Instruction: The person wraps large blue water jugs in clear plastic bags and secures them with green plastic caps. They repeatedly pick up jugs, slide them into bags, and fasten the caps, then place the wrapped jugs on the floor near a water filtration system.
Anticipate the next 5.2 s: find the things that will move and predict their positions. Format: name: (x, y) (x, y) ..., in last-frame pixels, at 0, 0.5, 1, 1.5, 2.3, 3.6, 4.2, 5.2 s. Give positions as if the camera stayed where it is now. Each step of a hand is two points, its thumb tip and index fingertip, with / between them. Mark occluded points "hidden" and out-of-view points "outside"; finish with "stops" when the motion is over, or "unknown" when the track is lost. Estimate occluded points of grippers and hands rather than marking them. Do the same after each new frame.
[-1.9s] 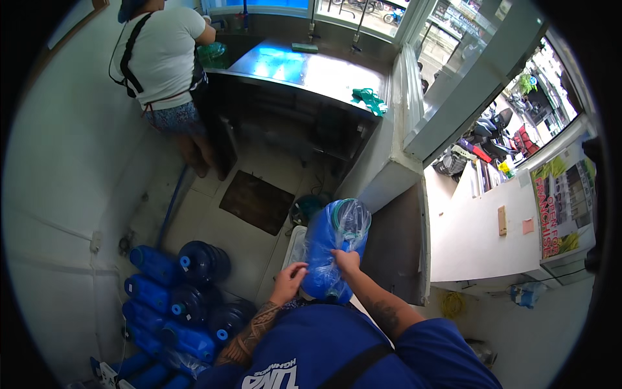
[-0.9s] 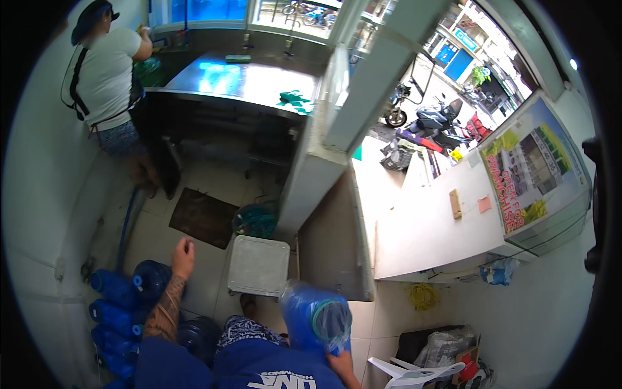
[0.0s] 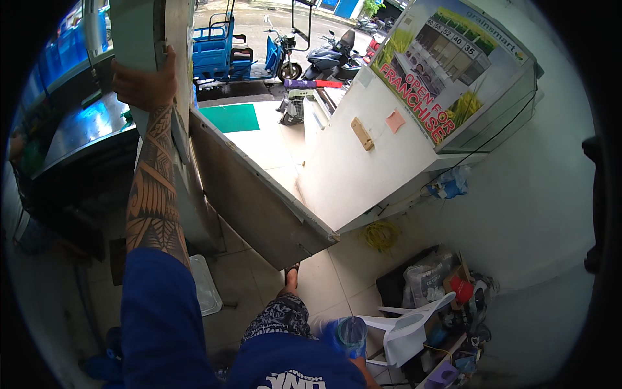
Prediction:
blue rectangular water container wrapped in clear plastic: (342, 339) (338, 336) (342, 293) (310, 212) (269, 125) (207, 103) (206, 96) hidden
left hand: (175, 48)/(117, 60) (171, 48)/(117, 58) (166, 56)/(119, 61) (151, 72)/(105, 82) (237, 32)/(218, 19) (186, 19)/(185, 11) (190, 19)/(189, 10) (300, 36)/(292, 42)
right hand: (344, 359)/(349, 362) (333, 338)/(339, 341) (338, 303)/(345, 307) (317, 226)/(323, 229) (276, 136)/(281, 139) (212, 111)/(213, 114) (224, 99)/(223, 103) (218, 125)/(215, 129)

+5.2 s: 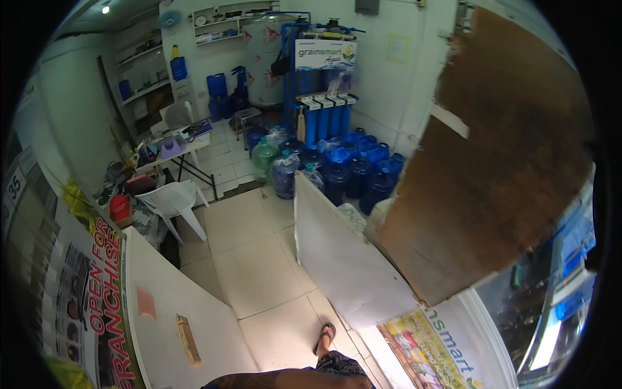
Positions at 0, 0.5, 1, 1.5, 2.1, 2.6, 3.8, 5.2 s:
wooden swinging half door: (340, 261) (325, 213) (305, 208) (338, 226) (321, 241) stops
round blue water jug with blue cap: (312, 181) (312, 181) (312, 181) (312, 181) (310, 184) (319, 160) (344, 179) (346, 177)
clear plastic bag: hidden (308, 180) (308, 180) (308, 180) (309, 183) (322, 158) (354, 176) (358, 165)
green plastic cap wrap: hidden (309, 163) (309, 163) (309, 163) (308, 173) (323, 146) (349, 165) (352, 159)
left hand: outside (231, 324)/(222, 326) (216, 252)/(215, 253) (272, 159)/(273, 160) (301, 186)/(307, 184) (315, 164)/(321, 162) (350, 179)/(352, 180) (352, 180)/(350, 182)
right hand: (381, 376)/(382, 373) (287, 209)/(285, 205) (296, 185)/(298, 184) (290, 188)/(294, 191) (284, 212)/(285, 217) (300, 170)/(307, 178) (343, 174)/(355, 183) (346, 173)/(354, 181)

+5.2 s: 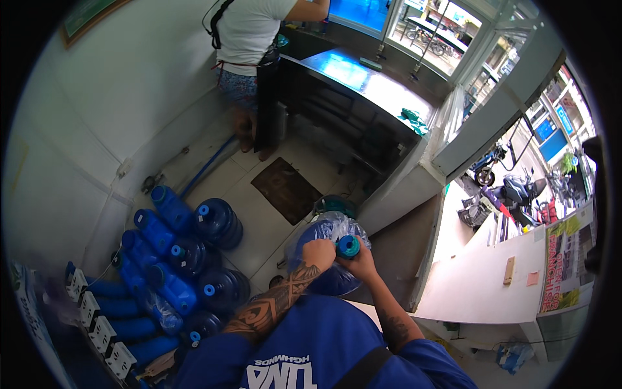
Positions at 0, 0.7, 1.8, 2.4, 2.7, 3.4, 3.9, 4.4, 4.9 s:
clear plastic bag: (330, 238) (331, 241) (337, 241) (337, 241) (337, 241) (337, 241) (337, 241) (337, 241) (343, 243)
green plastic cap wrap: (348, 247) (343, 245) (344, 245) (341, 247) (342, 248) (344, 247) (342, 244) (337, 244) (350, 198)
left hand: (331, 247)/(327, 251) (310, 248)/(316, 248) (341, 256)/(336, 248) (338, 257)/(334, 249) (338, 257)/(339, 246) (323, 255)/(323, 253) (339, 254)/(339, 251) (322, 244)/(318, 245) (329, 223)/(322, 210)
right hand: (336, 258)/(346, 240) (344, 256)/(357, 230) (345, 257)/(339, 248) (345, 257)/(343, 254) (352, 256)/(349, 255) (362, 254)/(361, 253) (348, 251)/(351, 242) (353, 250)/(351, 248) (365, 216)/(364, 201)

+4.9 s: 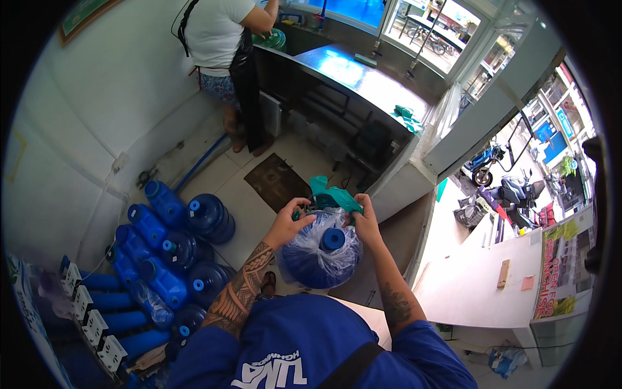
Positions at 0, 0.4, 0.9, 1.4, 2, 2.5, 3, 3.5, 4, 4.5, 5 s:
round blue water jug with blue cap: (320, 252) (320, 252) (320, 252) (320, 252) (320, 252) (323, 242) (282, 221) (241, 290) (247, 312) (245, 317) (243, 321)
clear plastic bag: (323, 242) (321, 242) (343, 226) (377, 216) (289, 226) (215, 328) (231, 363) (239, 367) (258, 376) (256, 378) (230, 381)
green plastic cap wrap: (335, 195) (356, 232) (382, 193) (409, 165) hidden hidden hidden hidden hidden hidden hidden
left hand: (313, 220)/(307, 207) (318, 244)/(317, 239) (349, 227)/(341, 224) (344, 256)/(341, 228) (286, 218)/(276, 203) (210, 324)/(198, 319) (225, 357)/(215, 367) (240, 363)/(233, 363) (256, 381)/(251, 382) outside/(250, 382) (236, 363)/(228, 372)
right hand: (351, 214)/(351, 199) (352, 243)/(356, 240) (373, 217)/(370, 213) (418, 182)/(402, 171) (325, 221)/(310, 215) (351, 213)/(360, 198) (344, 181)/(349, 184) (251, 285)/(240, 274) (259, 315)/(247, 314) (251, 324)/(240, 319) (248, 333)/(231, 321)

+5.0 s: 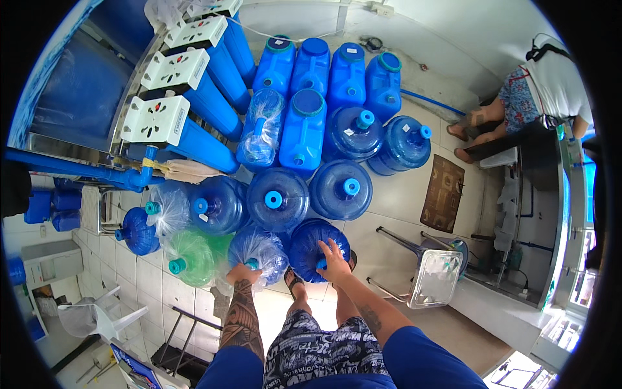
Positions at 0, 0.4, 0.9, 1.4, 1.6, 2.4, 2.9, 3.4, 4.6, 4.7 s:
clear plastic bag: (236, 282) (206, 311) (160, 373) (163, 350) (180, 357) (387, 350) (453, 299) (471, 310) (525, 290) (521, 291)
round blue water jug with green cap: (259, 254) (238, 282) (243, 334) (287, 329) (292, 346) (479, 364) (529, 361) stops
clear plastic bag: (258, 256) (235, 281) (230, 308) (264, 284) (268, 293) (428, 292) (483, 289) (508, 311) (495, 290) (493, 287)
left hand: (261, 271)/(239, 266) (235, 298)/(213, 295) (167, 357)/(153, 340) (145, 337)/(133, 306) (171, 342)/(156, 315) (426, 335)/(395, 319) (483, 294)/(476, 281) (467, 329)/(467, 313) (513, 300)/(519, 284) (510, 290)/(514, 276)
right hand: (320, 272)/(322, 244) (318, 305)/(322, 279) (352, 278)/(362, 255) (400, 277)/(401, 270) (393, 286)/(394, 283) (431, 336)/(428, 335) (516, 334)/(513, 334) (551, 359)/(548, 359) (518, 312)/(519, 301) (516, 314)/(519, 301)

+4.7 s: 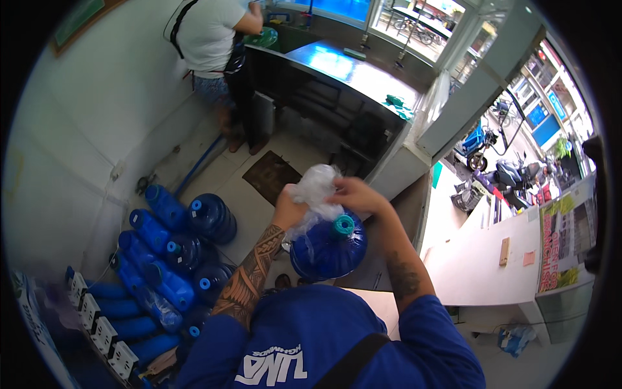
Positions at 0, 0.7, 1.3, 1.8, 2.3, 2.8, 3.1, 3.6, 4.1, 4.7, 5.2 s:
clear plastic bag: (317, 185) (228, 246) (225, 206) (272, 134) (163, 129) (238, 192) (239, 187) (194, 175) (175, 200) (225, 200) (217, 201)
round blue water jug with green cap: (328, 244) (351, 218) (342, 213) (326, 222) stops
clear plastic bag: (313, 206) (253, 239) (235, 223) (279, 148) (235, 140) (261, 153) (262, 177) (240, 194) (226, 185) (232, 198) (222, 202)
left hand: (310, 199)/(303, 187) (227, 248)/(226, 247) (217, 218)/(212, 204) (261, 164)/(244, 116) (191, 168)/(161, 143) (265, 200)/(247, 184) (246, 202)/(240, 191) (210, 182)/(212, 174) (194, 205)/(188, 195) (204, 218)/(227, 201) (212, 212)/(218, 199)
right hand: (327, 204)/(327, 190) (436, 188)/(438, 177) (375, 188)/(382, 177) (327, 211)/(330, 177) (289, 169)/(287, 170) (257, 170)/(244, 185) (281, 151)/(289, 126) (273, 214)/(274, 208) (272, 187)/(259, 175) (232, 233)/(223, 229) (263, 246)/(267, 235)

